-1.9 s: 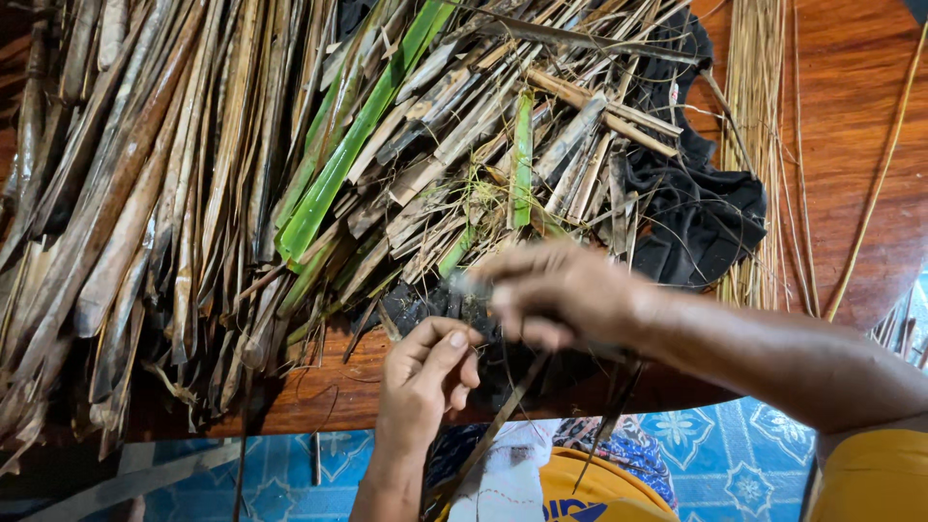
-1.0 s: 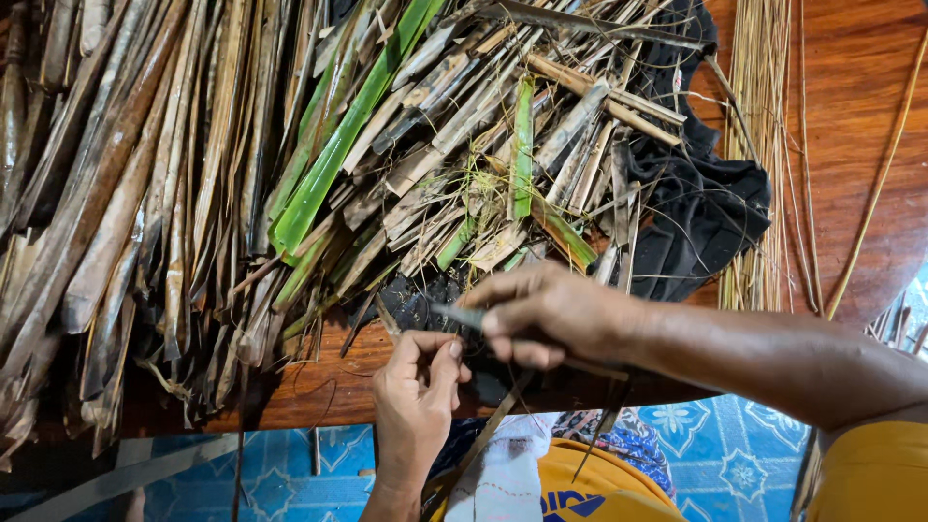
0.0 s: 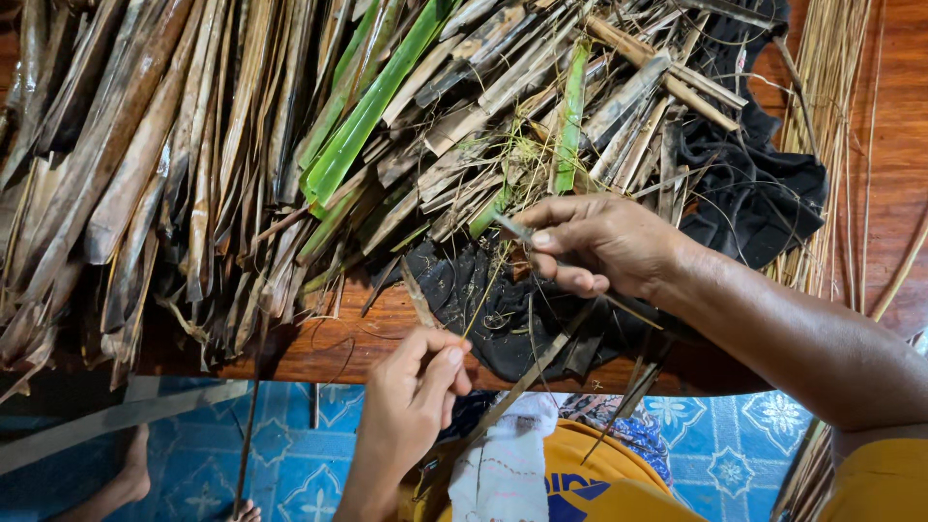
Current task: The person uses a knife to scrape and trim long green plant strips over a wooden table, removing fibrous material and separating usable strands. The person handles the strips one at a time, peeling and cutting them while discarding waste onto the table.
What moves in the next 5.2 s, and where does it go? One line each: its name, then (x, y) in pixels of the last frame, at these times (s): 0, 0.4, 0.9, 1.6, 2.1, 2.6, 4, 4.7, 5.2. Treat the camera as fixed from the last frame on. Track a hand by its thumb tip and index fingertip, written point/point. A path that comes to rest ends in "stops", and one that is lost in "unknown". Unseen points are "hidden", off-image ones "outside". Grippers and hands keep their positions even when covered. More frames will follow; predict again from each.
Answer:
knife with a dark curved handle: (587, 283) (572, 324) (636, 236) (596, 277) (664, 258) (642, 354) (648, 357) (700, 360) (633, 362)
long green palm leaf rib strip: (470, 326) (458, 377) (433, 348) (490, 204) (568, 233) (564, 284) (417, 260) (371, 180) (575, 311)
left hand: (454, 351)/(467, 358) (429, 420)/(443, 433) (419, 386)/(446, 396) (488, 213)/(512, 222) (569, 243)/(588, 255) (554, 299)/(568, 318) (419, 263)/(435, 280) (211, 255)/(245, 192) (544, 365)/(520, 371)
right hand: (540, 248)/(510, 234) (522, 307)/(492, 310) (604, 150)/(570, 141) (562, 258)/(504, 226) (614, 209)/(574, 208) (594, 305)/(549, 281) (615, 258)/(582, 232) (694, 329)/(666, 296) (611, 329)/(576, 284)

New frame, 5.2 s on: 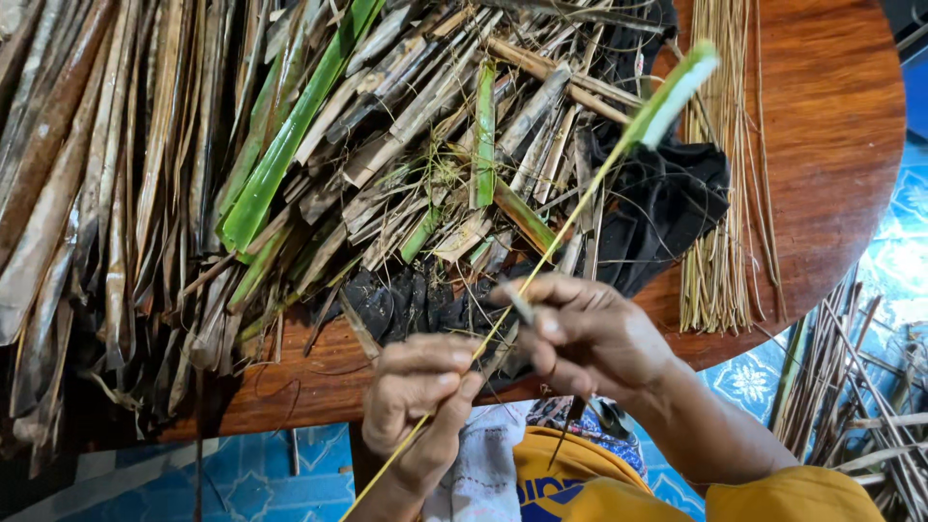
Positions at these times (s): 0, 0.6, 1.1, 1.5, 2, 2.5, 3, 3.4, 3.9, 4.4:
knife with a dark curved handle: (563, 362) (562, 328) (551, 341) (548, 342) (554, 354) (551, 357) (556, 350) (574, 355) (571, 354) (560, 351)
long green palm leaf rib strip: (500, 322) (468, 312) (494, 304) (487, 303) (487, 298) (483, 297) (468, 285) (460, 289) (473, 295) (480, 310)
left hand: (475, 379)/(449, 389) (511, 463)/(513, 441) (489, 325)/(484, 306) (477, 319)/(485, 316) (473, 318)/(481, 315) (470, 316)/(479, 304) (458, 310)/(468, 294) (450, 299)/(458, 289) (461, 310)/(473, 300) (465, 315)/(485, 315)
right hand: (540, 333)/(502, 295) (541, 272)/(526, 251) (521, 295)/(516, 279) (516, 302)/(497, 277) (519, 315)/(499, 285) (519, 320)/(496, 288) (520, 322)/(507, 308) (540, 323)/(516, 301) (534, 310)/(506, 273) (524, 306)/(503, 264)

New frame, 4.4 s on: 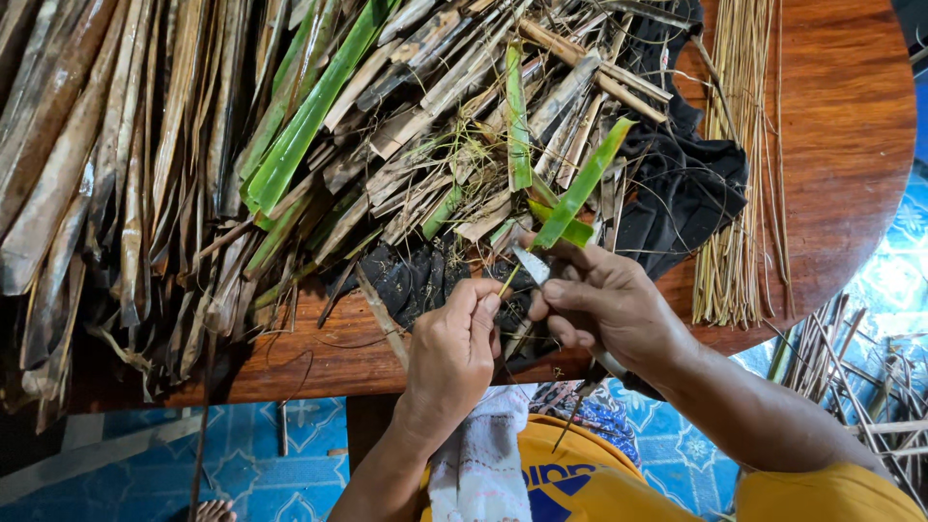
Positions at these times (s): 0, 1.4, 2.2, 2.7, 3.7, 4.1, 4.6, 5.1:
knife with a dark curved handle: (583, 334) (707, 285) (611, 333) (595, 370) (614, 326) (626, 320) (572, 393) (576, 375)
long green palm leaf rib strip: (503, 290) (405, 303) (518, 287) (520, 292) (468, 317) (451, 333) (461, 296) (483, 299)
left hand: (488, 294)/(506, 295) (392, 317)/(410, 311) (513, 298)/(517, 302) (513, 307)/(514, 317) (461, 328)/(465, 331) (444, 344)/(455, 344) (459, 302)/(460, 296) (483, 309)/(480, 306)
right hand: (549, 287)/(528, 245) (597, 209)/(589, 157) (579, 297)/(555, 252) (549, 316)/(530, 287) (581, 242)/(563, 204) (590, 227)/(564, 194) (519, 326)/(489, 282) (533, 303)/(502, 270)

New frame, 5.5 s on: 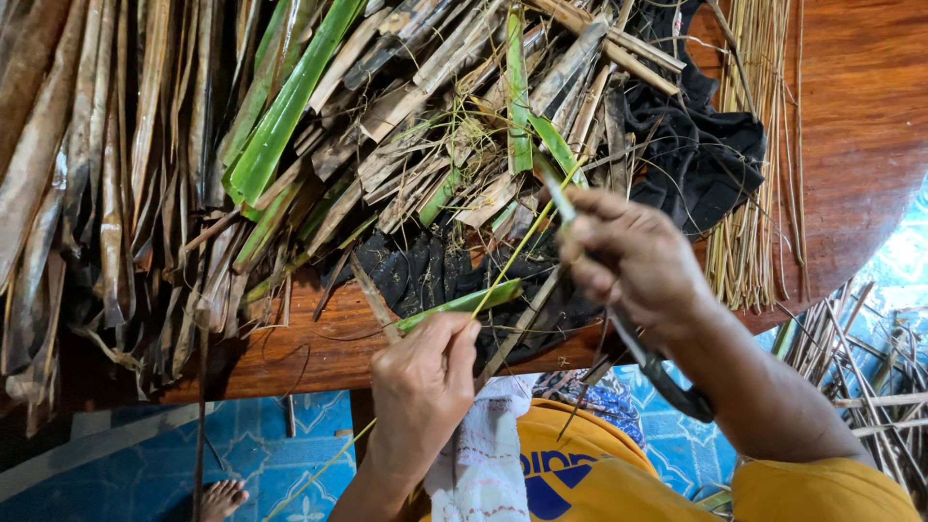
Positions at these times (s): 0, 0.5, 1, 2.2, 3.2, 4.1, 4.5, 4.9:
knife with a dark curved handle: (615, 312) (629, 298) (640, 304) (611, 332) (601, 342) (583, 371) (585, 356) (589, 360)
long green palm leaf rib strip: (476, 313) (476, 336) (430, 316) (487, 300) (475, 305) (500, 283) (494, 293) (494, 299)
left hand: (470, 323)/(475, 333) (470, 344)/(472, 356) (424, 325)/(430, 339) (486, 308)/(486, 313) (472, 311)/(472, 319) (491, 289)/(496, 286) (485, 295)/(498, 300) (485, 299)/(502, 302)
right hand: (577, 226)/(553, 199) (594, 214)/(573, 183) (606, 218)/(582, 162) (571, 270)/(548, 227) (551, 286)/(520, 241) (538, 311)/(515, 263) (550, 295)/(533, 251) (553, 297)/(530, 254)

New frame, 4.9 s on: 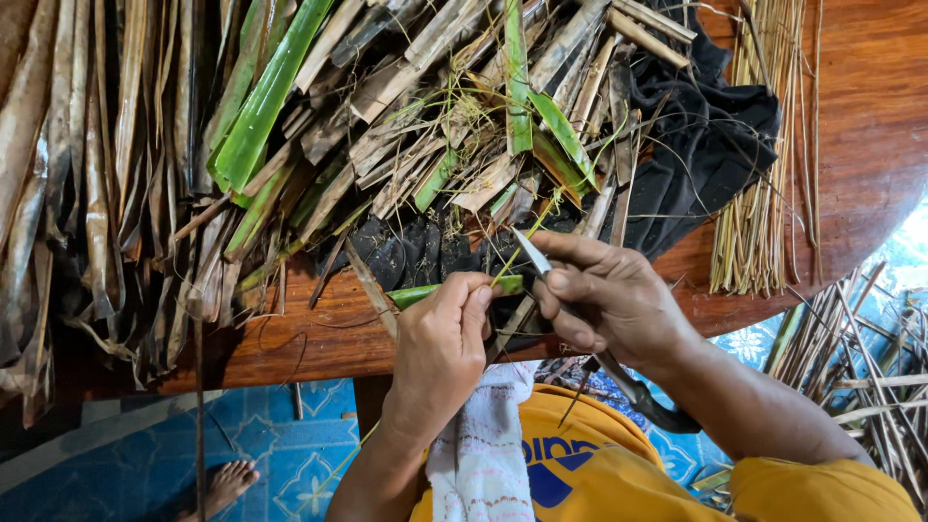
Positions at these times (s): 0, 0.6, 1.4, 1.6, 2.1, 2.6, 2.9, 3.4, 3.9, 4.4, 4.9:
knife with a dark curved handle: (592, 345) (586, 352) (646, 292) (578, 374) (578, 360) (575, 370) (613, 312) (582, 367) (680, 271) (578, 356) (604, 332)
long green palm leaf rib strip: (493, 283) (472, 292) (466, 302) (486, 286) (487, 280) (486, 279) (473, 288) (484, 275) (464, 284) (496, 272) (452, 273)
left hand: (484, 283)/(502, 286) (460, 298)/(475, 301) (452, 309)/(469, 318) (471, 294)/(487, 299) (474, 292)/(488, 294) (476, 291)/(483, 286) (466, 297)/(471, 294) (474, 289)/(474, 286) (456, 297)/(454, 292) (485, 279)/(474, 292) (453, 283)/(439, 290)
right hand: (555, 280)/(531, 236) (537, 297)/(512, 249) (616, 209)/(584, 168) (527, 314)/(489, 285) (527, 299)/(499, 291) (520, 313)/(492, 274) (570, 251)/(541, 209) (529, 317)/(498, 282) (668, 183)/(646, 138) (532, 297)/(511, 277) (565, 266)/(543, 229)

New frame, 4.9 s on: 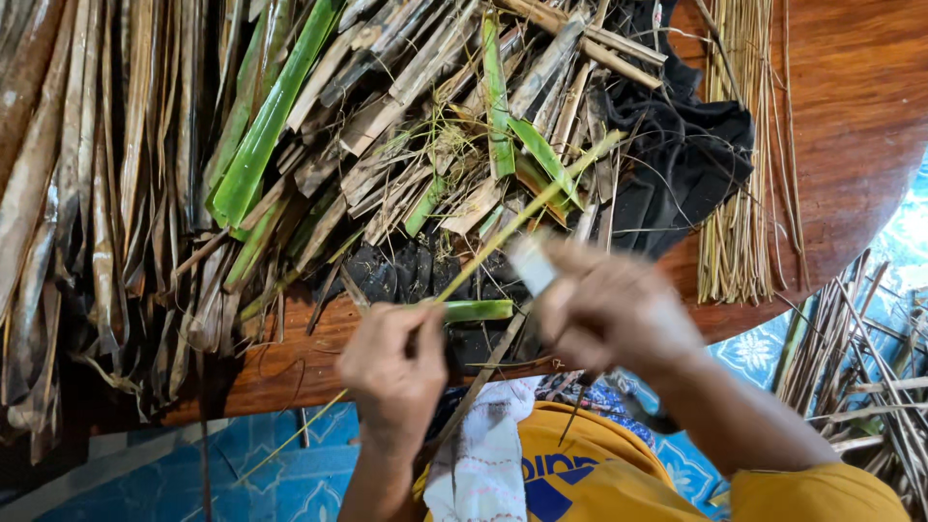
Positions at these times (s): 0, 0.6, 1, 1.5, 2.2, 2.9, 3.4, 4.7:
knife with a dark curved handle: (594, 348) (555, 356) (597, 330) (659, 291) (624, 293) (600, 303) (551, 369) (538, 301)
long green palm leaf rib strip: (442, 297) (481, 296) (445, 297) (426, 306) (444, 315) (458, 328) (471, 315) (512, 363)
left hand: (444, 306)/(430, 314) (462, 308)/(456, 310) (427, 314)/(425, 310) (390, 326)/(387, 309) (436, 324)/(440, 317) (446, 340)/(456, 332) (460, 326)/(474, 327) (543, 357)/(545, 354)
right hand: (552, 286)/(530, 250) (506, 311)/(479, 295) (560, 264)/(556, 286) (638, 233)/(610, 184) (612, 217)/(586, 191) (564, 235)/(558, 255) (499, 327)/(465, 299) (543, 237)/(521, 194)

